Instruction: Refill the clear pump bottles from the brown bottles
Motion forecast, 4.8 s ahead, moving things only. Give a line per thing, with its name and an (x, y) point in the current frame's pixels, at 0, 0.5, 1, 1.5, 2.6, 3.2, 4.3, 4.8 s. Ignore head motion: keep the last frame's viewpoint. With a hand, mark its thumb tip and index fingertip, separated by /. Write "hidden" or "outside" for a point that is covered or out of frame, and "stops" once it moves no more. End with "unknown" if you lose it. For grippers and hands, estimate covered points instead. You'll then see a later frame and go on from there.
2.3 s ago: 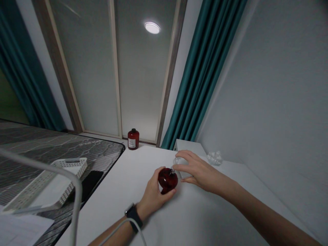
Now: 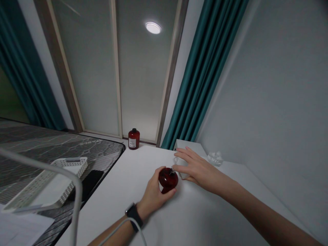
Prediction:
right hand: (184, 179)/(172, 170) (183, 177)/(172, 170) (184, 177)/(172, 170) (183, 176)/(173, 170) (182, 172)/(173, 171) (180, 171)/(175, 172) (180, 170)/(174, 171) (185, 178)/(173, 170)

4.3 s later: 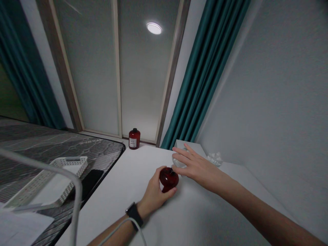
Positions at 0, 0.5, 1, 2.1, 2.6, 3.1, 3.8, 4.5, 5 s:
open brown bottle: (169, 179) (169, 180) (167, 180) (171, 178) (172, 176) (174, 176) stops
clear square bottle: (180, 163) (183, 168) (188, 170) (192, 176) (191, 176) (192, 172) (179, 150) (174, 146) (171, 143)
left hand: (174, 188)/(168, 168) (173, 189)/(168, 168) (173, 189)/(167, 169) (176, 184)/(172, 165) (174, 179)/(173, 160) (173, 179)/(176, 162) (171, 146)/(172, 145) (170, 144)/(170, 142) (169, 142)/(168, 139)
right hand: (180, 170)/(174, 171) (185, 178)/(174, 170) (186, 176)/(187, 157) (190, 177)/(195, 166) (191, 177)/(195, 166) (192, 174)/(197, 163) (178, 155)/(184, 144) (187, 156)/(185, 146) (176, 184)/(170, 164)

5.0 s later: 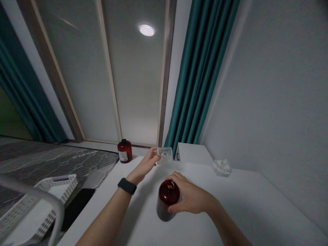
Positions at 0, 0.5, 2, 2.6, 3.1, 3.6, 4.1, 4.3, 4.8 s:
open brown bottle: (168, 200) (171, 187) stops
clear square bottle: (165, 156) (165, 152) (174, 159) stops
left hand: (161, 155)/(161, 150) (161, 152)/(158, 143) (169, 169)/(171, 148) stops
right hand: (170, 215)/(163, 186) (176, 190)/(172, 167) (180, 167)/(181, 148) (181, 168)/(180, 149) stops

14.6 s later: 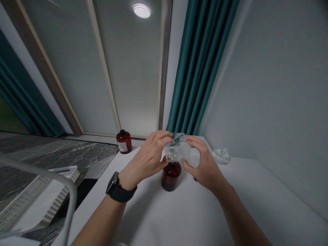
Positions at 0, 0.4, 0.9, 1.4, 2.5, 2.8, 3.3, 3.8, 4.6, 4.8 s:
open brown bottle: (171, 176) (171, 176) (171, 176) (171, 176) (171, 176) (171, 176) (171, 176) (171, 176) (168, 169) (167, 165)
clear square bottle: (176, 147) (176, 147) (176, 148) (175, 147) (174, 148) (173, 150) (166, 150) (147, 160) (147, 180) (149, 183)
left hand: (168, 154)/(176, 142) (168, 153)/(176, 143) (167, 155)/(175, 141) (166, 155)/(175, 138) (165, 155)/(172, 137) (166, 158)/(171, 140) (159, 158)/(162, 138) (142, 170)/(140, 148) (144, 189)/(144, 169) (146, 193)/(146, 172)
right hand: (185, 157)/(186, 142) (185, 157)/(187, 143) (185, 157)/(185, 142) (184, 158)/(184, 139) (181, 150)/(182, 138) (181, 150)/(179, 139) (183, 152)/(182, 140) (177, 176)/(181, 159) (170, 170)/(176, 153) (169, 167)/(175, 150)

